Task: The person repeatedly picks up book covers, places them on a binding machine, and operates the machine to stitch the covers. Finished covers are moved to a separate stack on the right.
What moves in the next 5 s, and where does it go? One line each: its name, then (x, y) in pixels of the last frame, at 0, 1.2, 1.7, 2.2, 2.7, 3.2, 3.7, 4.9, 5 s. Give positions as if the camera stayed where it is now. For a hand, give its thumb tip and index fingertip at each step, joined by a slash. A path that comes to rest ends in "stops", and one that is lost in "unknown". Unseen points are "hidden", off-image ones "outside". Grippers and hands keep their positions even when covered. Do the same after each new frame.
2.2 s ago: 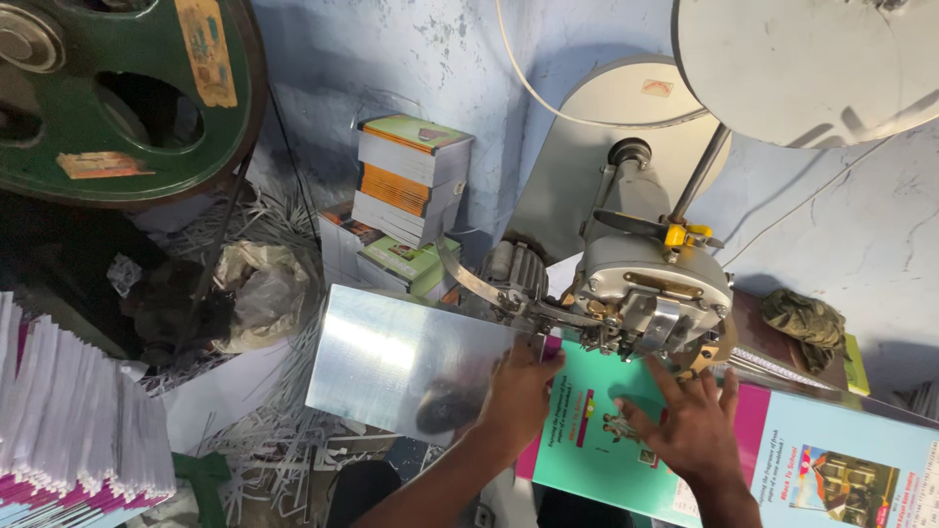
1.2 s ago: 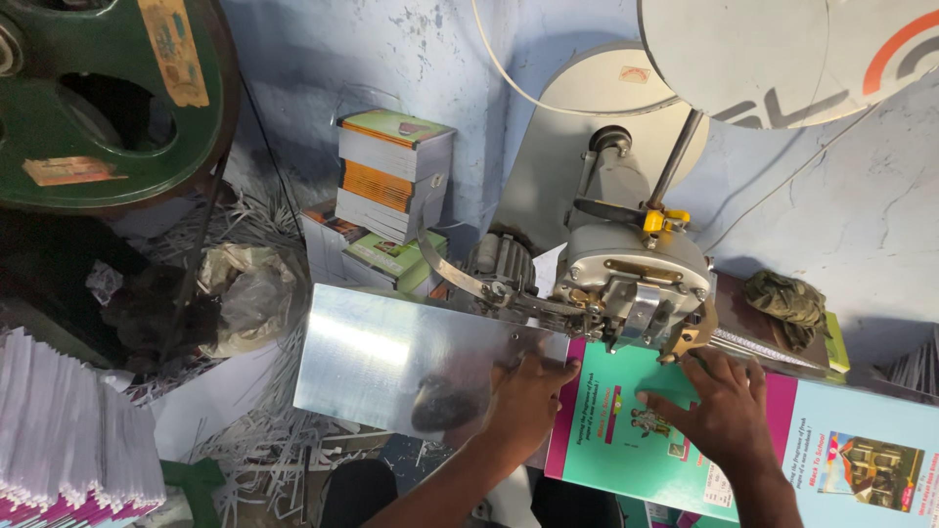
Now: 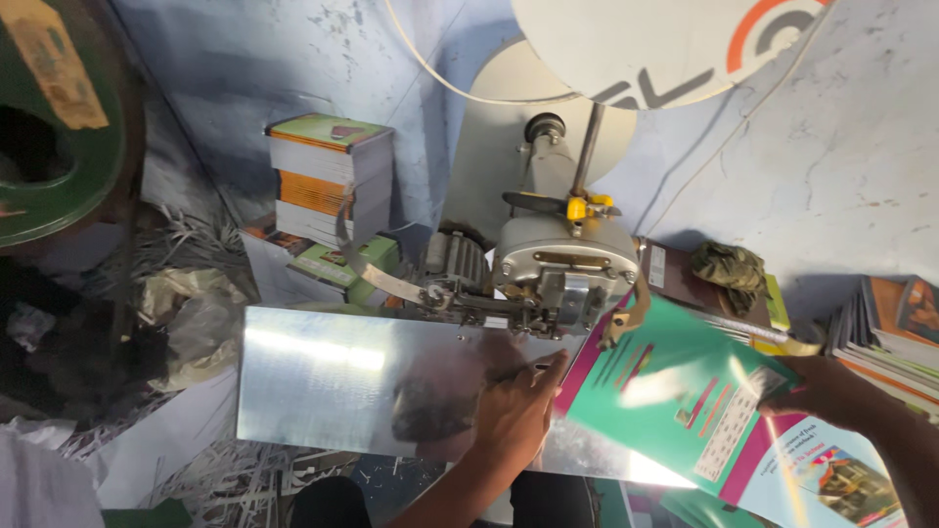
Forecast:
green and blue book cover with pages: (753, 456) outside outside outside outside outside outside hidden hidden
left hand: (555, 387)/(563, 352) (620, 446)/(623, 384) (611, 446)/(614, 381) (614, 446)/(617, 380) (599, 428)/(602, 373) (479, 398)/(480, 397) (387, 404)/(386, 396) outside outside
right hand: (759, 409)/(763, 378) outside outside/(876, 527) (874, 527)/(901, 496) (761, 389)/(780, 352) (589, 392)/(601, 354) (459, 392)/(453, 361) (346, 365)/(352, 312) (346, 364)/(353, 313)

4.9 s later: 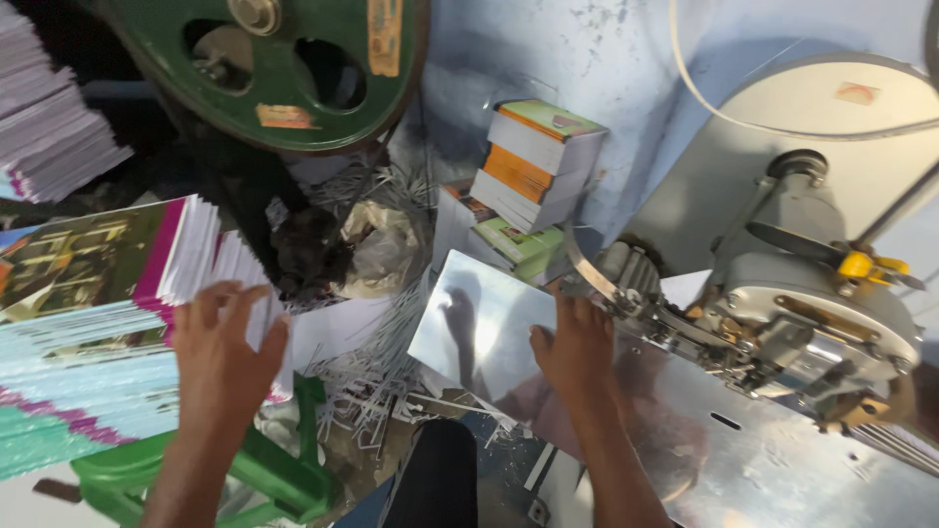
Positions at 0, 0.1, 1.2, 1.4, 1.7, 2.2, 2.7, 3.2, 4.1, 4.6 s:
green and blue book cover with pages: (62, 267) (62, 267) (52, 278) (55, 279) (53, 278) (46, 278) (35, 300) (112, 299) (170, 305) (174, 304)
left hand: (283, 324)/(263, 289) (257, 322)/(234, 286) (186, 307)/(163, 299) (188, 313)/(164, 293) (159, 321)/(157, 290) (155, 306)/(171, 296) (253, 322)/(258, 309) (324, 346)/(336, 326) (297, 249)/(295, 236) (290, 251)/(283, 237)
right hand: (533, 330)/(558, 287) (533, 330)/(558, 288) (537, 334)/(560, 296) (538, 334)/(561, 297) (537, 335)/(561, 297) (538, 336)/(562, 298) (473, 304)/(494, 279) (345, 297)/(339, 294) (395, 337)/(402, 302) (400, 345)/(430, 297)

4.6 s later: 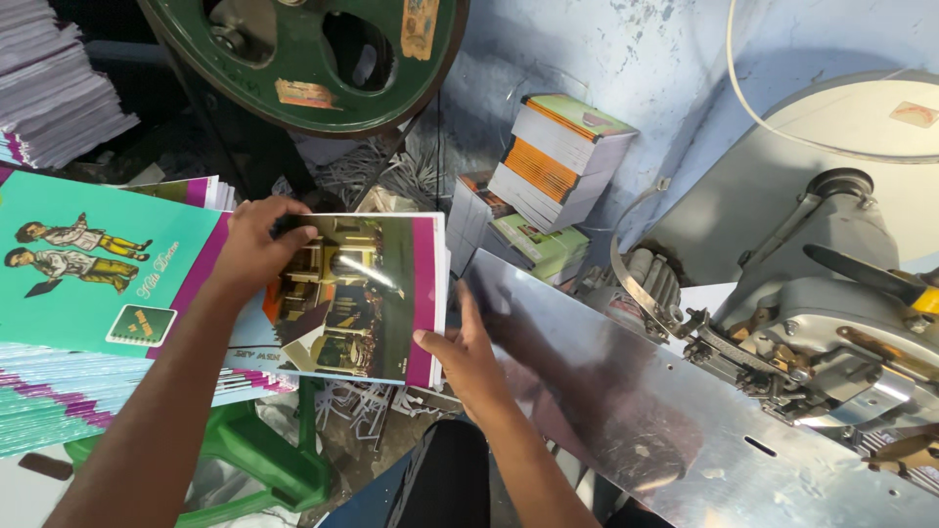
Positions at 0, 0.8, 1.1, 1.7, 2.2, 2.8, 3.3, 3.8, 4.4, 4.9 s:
green and blue book cover with pages: (197, 282) (283, 302) (340, 320) (373, 325) (398, 310) (411, 298) (407, 319) (386, 286) (402, 244) (434, 280)
left hand: (313, 233)/(307, 217) (397, 255)/(392, 239) (382, 243)/(370, 238) (292, 207)/(246, 197) (212, 214)/(197, 217) (209, 212)/(212, 201) (233, 209)/(237, 195) (230, 160)/(230, 151) (252, 123)/(253, 114) (322, 161)/(322, 151)
right hand: (424, 339)/(455, 291) (484, 374)/(477, 369) (537, 395)/(525, 391) (564, 411)/(553, 409) (582, 413)/(573, 409) (657, 407)/(598, 401) (646, 446)/(646, 420) (609, 430)/(598, 411) (606, 347)/(594, 331) (615, 353)/(605, 352)

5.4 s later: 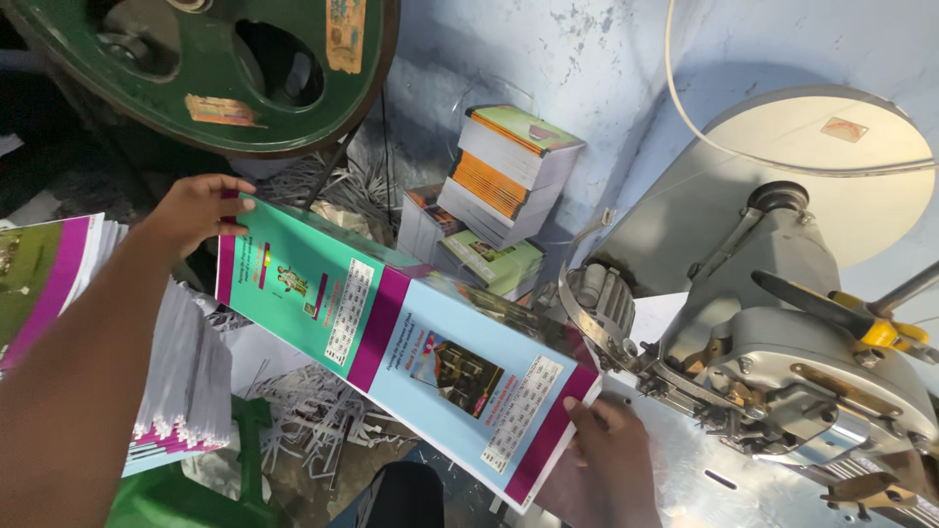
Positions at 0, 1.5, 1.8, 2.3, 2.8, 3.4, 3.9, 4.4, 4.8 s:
green and blue book cover with pages: (377, 330) (473, 376) (485, 383) (513, 396) (522, 402) (526, 405) (552, 420) (584, 435) (590, 437)
left hand: (250, 205)/(253, 196) (361, 250)/(364, 242) (373, 255)/(375, 247) (394, 262)/(398, 254) (404, 268)/(406, 258) (407, 270)/(409, 261) (427, 285)/(427, 271) (455, 298)/(456, 280) (460, 299)/(459, 280)
right hand: (568, 400)/(569, 411) (640, 473)/(673, 415) (658, 482)/(696, 431) (720, 495)/(776, 439) (739, 494)/(784, 442) (736, 490)/(787, 445) (746, 478)/(804, 448) (786, 490)/(844, 470) (793, 491)/(852, 472)

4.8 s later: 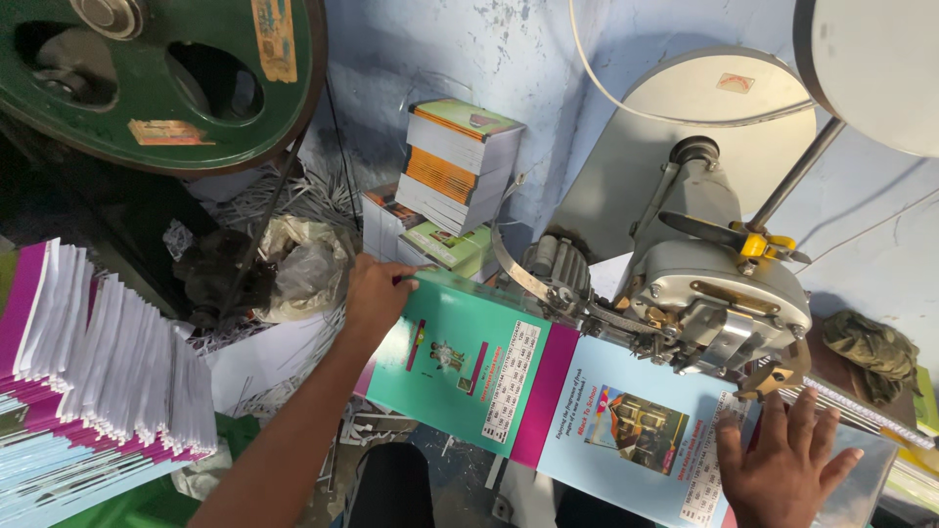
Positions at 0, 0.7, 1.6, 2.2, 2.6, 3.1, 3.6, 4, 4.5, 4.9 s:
green and blue book cover with pages: (544, 396) (578, 410) (604, 422) (659, 444) (683, 451) (689, 455) (732, 476) (765, 490) (766, 492) (817, 497)
left hand: (414, 285)/(411, 268) (444, 296)/(441, 279) (467, 306)/(462, 282) (496, 340)/(494, 315) (508, 353)/(515, 330) (512, 353)/(521, 332) (539, 373)/(560, 349) (571, 385)/(592, 358) (575, 388)/(593, 360) (609, 398)/(627, 372)
right hand: (728, 419)/(778, 396) (705, 418)/(727, 378) (720, 417)/(762, 402) (675, 407)/(716, 373) (696, 416)/(736, 395) (703, 417)/(744, 398) (689, 430)/(713, 378) (721, 437)/(753, 400) (723, 436)/(756, 398) (670, 429)/(699, 380)

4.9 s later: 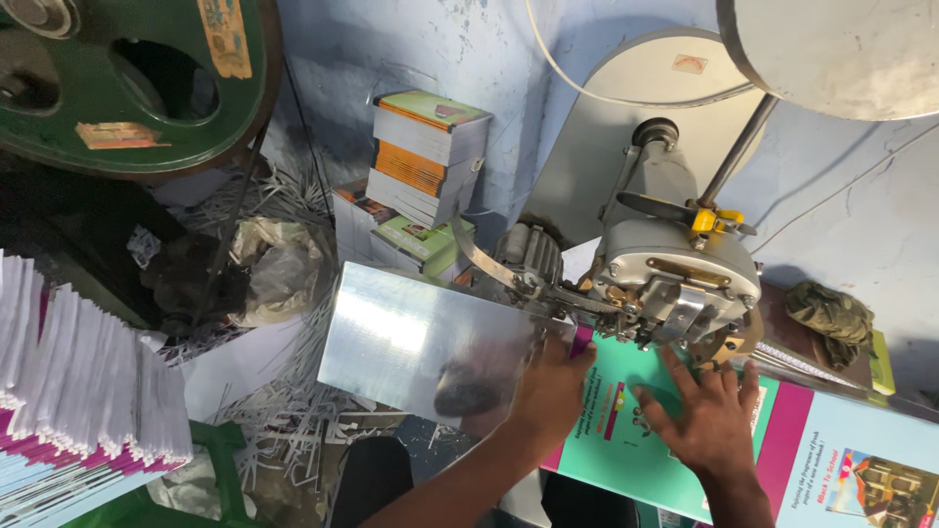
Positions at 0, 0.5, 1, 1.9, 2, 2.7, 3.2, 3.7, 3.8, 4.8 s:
green and blue book cover with pages: (779, 453) (805, 458) (808, 461) (835, 487) (836, 488) outside outside outside outside outside
left hand: (579, 373)/(595, 347) (593, 396)/(610, 357) (592, 401)/(609, 361) (625, 402)/(647, 369) (625, 397)/(650, 366) (637, 403)/(662, 366) (704, 463)/(742, 437) (721, 479)/(774, 453) (716, 480)/(767, 452) (708, 485)/(747, 453)
right hand: (641, 399)/(667, 349) (662, 403)/(691, 359) (664, 403)/(694, 359) (799, 456)/(781, 371) (807, 465)/(783, 374) (860, 513)/(874, 490) outside outside outside outside

